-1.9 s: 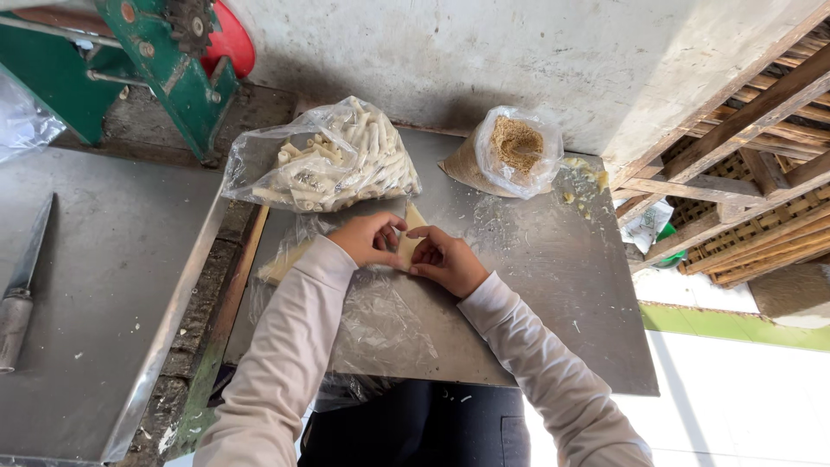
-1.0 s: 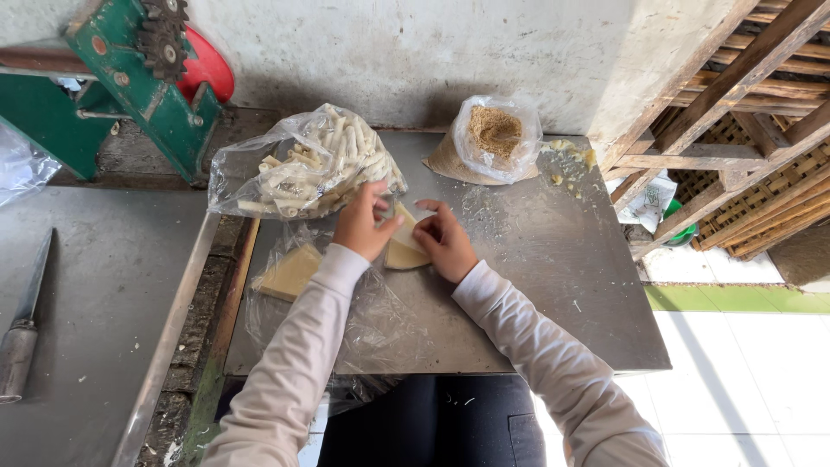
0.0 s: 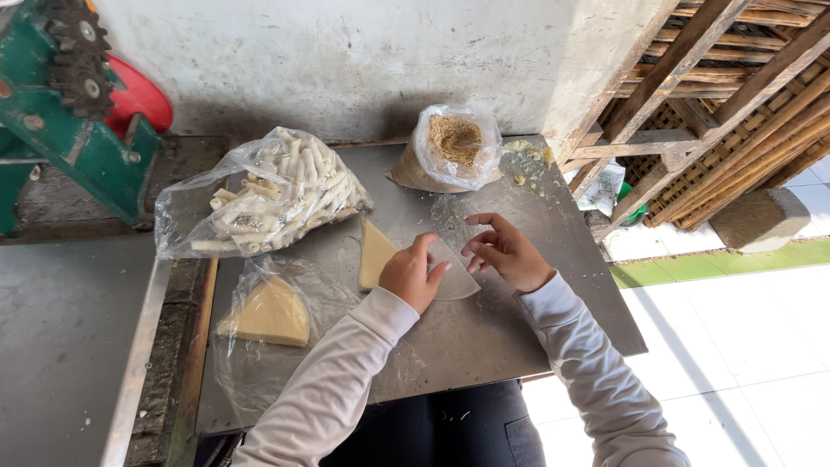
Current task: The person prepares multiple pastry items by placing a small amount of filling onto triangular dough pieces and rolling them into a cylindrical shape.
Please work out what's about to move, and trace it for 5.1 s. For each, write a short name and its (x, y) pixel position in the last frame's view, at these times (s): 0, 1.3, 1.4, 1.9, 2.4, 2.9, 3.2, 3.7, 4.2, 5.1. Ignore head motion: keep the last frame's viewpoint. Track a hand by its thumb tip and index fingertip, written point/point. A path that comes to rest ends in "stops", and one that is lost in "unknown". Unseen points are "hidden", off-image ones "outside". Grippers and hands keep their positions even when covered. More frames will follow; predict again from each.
left hand: (448, 267)/(433, 236) (443, 276)/(437, 235) (443, 276)/(441, 234) (446, 278)/(440, 238) (449, 283)/(440, 239) (449, 282)/(439, 238) (448, 283)/(438, 239) (446, 279)/(444, 243) (446, 294)/(436, 261) (443, 282)/(434, 242)
right hand: (476, 246)/(470, 221) (479, 284)/(472, 256) (479, 286)/(471, 258) (483, 285)/(475, 258) (492, 259)/(461, 238) (474, 253)/(447, 237) (483, 245)/(454, 228) (478, 253)/(451, 234) (507, 167)/(521, 150) (517, 132)/(501, 132)

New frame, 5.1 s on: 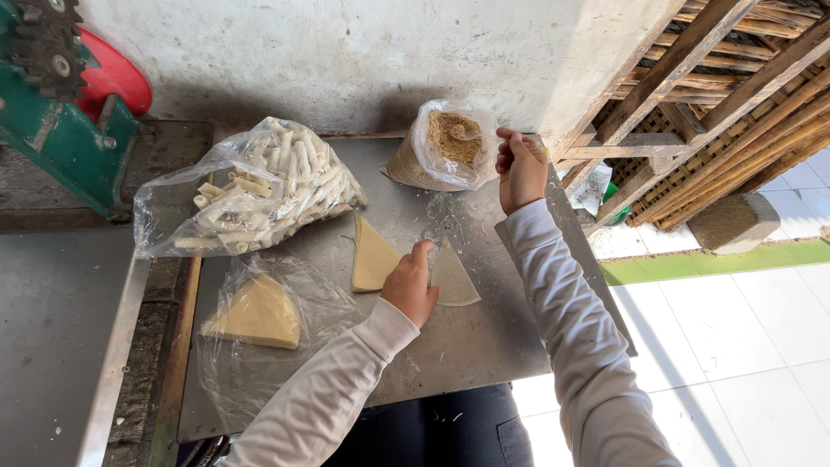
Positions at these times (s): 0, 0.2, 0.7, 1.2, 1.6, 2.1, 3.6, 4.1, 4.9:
small clear plastic spoon: (480, 135) (482, 145) (474, 274) (474, 292) (512, 199) hidden hidden hidden hidden
left hand: (436, 288)/(428, 245) (437, 290)/(429, 249) (434, 290)/(427, 250) (433, 290)/(427, 251) (436, 286)/(428, 252) (448, 289)/(440, 251) (445, 289)/(451, 266) (449, 284)/(445, 259) (448, 282)/(451, 268)
right hand: (517, 134)/(501, 133) (531, 149)/(514, 147) (514, 269)/(497, 268) (513, 298)/(499, 294) (549, 215)/(532, 209) (492, 234)/(505, 217) (456, 307)/(450, 289) (453, 289)/(463, 279) (460, 290)/(464, 278)

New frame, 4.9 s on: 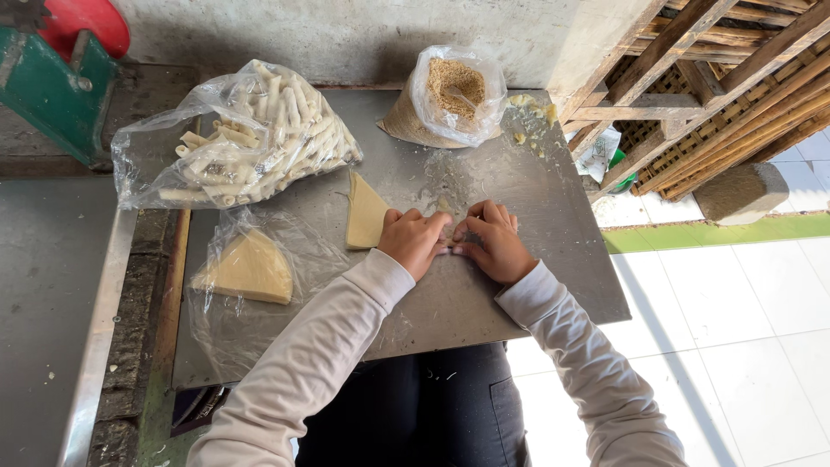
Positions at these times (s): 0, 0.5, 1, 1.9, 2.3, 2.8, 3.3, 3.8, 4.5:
clear plastic bag of rolled pastries: (244, 139) (244, 139) (244, 139) (244, 139) (244, 139) (244, 139) (244, 139) (244, 139) (273, 83)
thin triangular dough wrapper: (447, 236) (445, 226) (443, 224) (443, 200) (443, 193) (365, 144) (194, 115) hidden hidden
left hand: (444, 243)/(447, 228) (443, 231)/(443, 214) (439, 226)/(439, 216) (435, 178)/(429, 152) (443, 193)/(442, 170) (359, 144)/(340, 116) (186, 118)/(165, 87) (161, 83)/(131, 57) outside
right hand: (456, 251)/(460, 239) (454, 235)/(458, 226) (450, 231)/(455, 224) (445, 169)/(459, 164) (456, 165)/(461, 162) (451, 166)/(456, 163) stops

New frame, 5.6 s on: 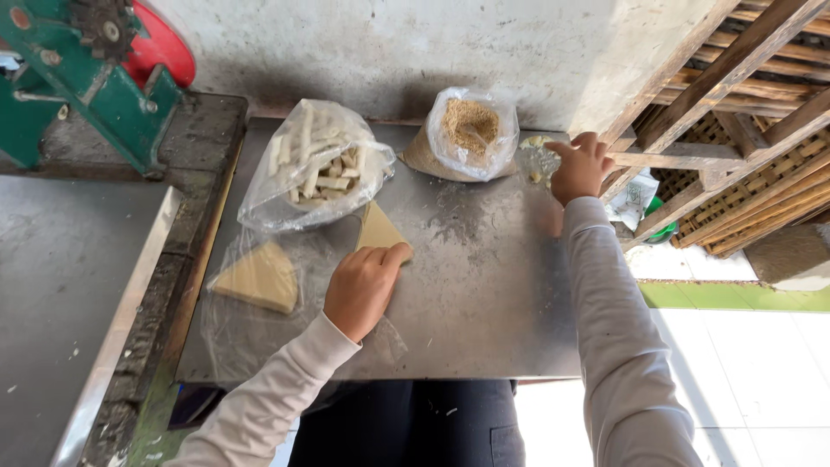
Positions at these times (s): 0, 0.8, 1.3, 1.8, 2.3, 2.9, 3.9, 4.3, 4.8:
thin triangular dough wrapper: (379, 231) (396, 239) (453, 264) (461, 288) (454, 286) stops
small clear plastic spoon: hidden hidden hidden hidden hidden hidden (504, 138) (506, 132) (481, 277)
left hand: (394, 268)/(399, 253) (387, 256)/(386, 237) (461, 301)/(469, 291) (451, 303)/(457, 275) (441, 305)/(433, 280) (439, 310)/(434, 279) (439, 292)/(437, 266) (437, 292)/(433, 263) (432, 296)/(435, 258)
right hand: (571, 170)/(546, 148) (580, 165)/(570, 145) (514, 227)/(503, 211) (485, 265)/(450, 253) (480, 259)/(445, 245) (501, 196)/(503, 169) (519, 129)/(530, 112) (544, 138)/(554, 122) (525, 271)/(523, 252)

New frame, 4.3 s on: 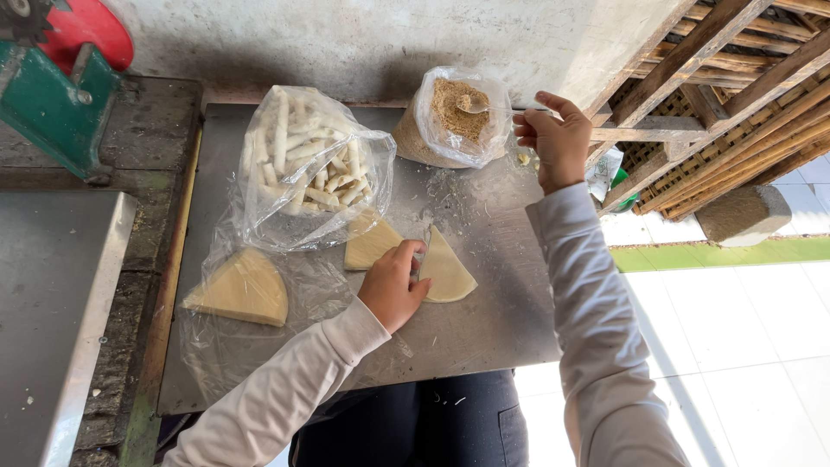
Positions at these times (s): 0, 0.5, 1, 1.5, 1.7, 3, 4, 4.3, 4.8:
small clear plastic spoon: (488, 106) (471, 262) (467, 288) (531, 157) (490, 119) hidden hidden hidden hidden
left hand: (428, 282)/(422, 252) (424, 287)/(424, 247) (430, 286)/(422, 246) (423, 277)/(429, 246) (432, 283)/(433, 247) (441, 298)/(449, 259) (442, 282)/(441, 259) stops
right hand: (529, 112)/(537, 94) (516, 253)/(512, 233) (501, 302)/(499, 278) (577, 171)/(590, 152) (511, 118)/(540, 102) (457, 280)/(459, 248) (445, 285)/(444, 244) (454, 283)/(452, 245) (453, 281)/(455, 240)

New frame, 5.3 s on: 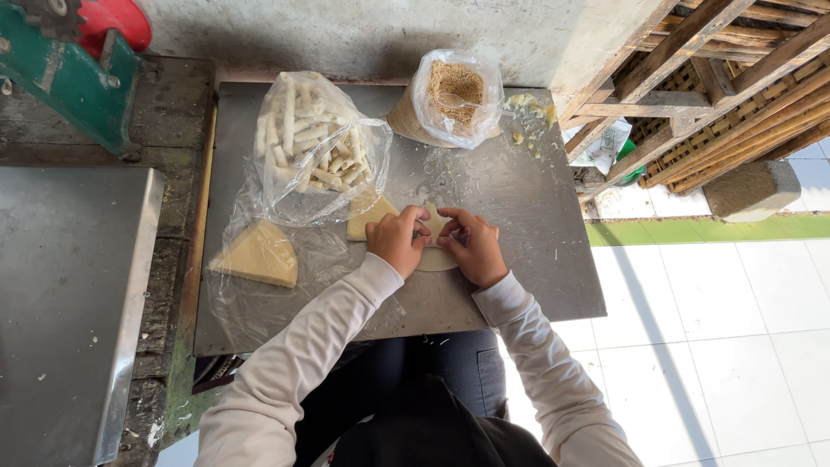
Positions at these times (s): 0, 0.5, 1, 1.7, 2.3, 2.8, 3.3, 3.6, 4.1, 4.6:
thin triangular dough wrapper: (434, 233) (435, 228) (433, 210) (435, 190) hidden hidden hidden hidden hidden hidden
thin triangular dough wrapper: (436, 261) (436, 261) (436, 261) (436, 261) (436, 261) (426, 242) (432, 241) stops
left hand: (427, 237)/(426, 218) (428, 230)/(431, 214) (428, 207)/(418, 168) (431, 191)/(432, 170) (397, 200)/(390, 176) (421, 267)/(411, 238) (423, 265)/(411, 238) (422, 265)/(411, 236) (420, 258)/(415, 234) (421, 262)/(407, 232)
right hand: (440, 242)/(439, 213) (438, 234)/(437, 209) (435, 209)/(448, 175) (459, 202)/(464, 180) (471, 219)/(452, 198) (456, 224)/(426, 205) (449, 216)/(422, 202) (470, 217)/(448, 203) (502, 101)/(493, 93) (500, 95)/(485, 100)

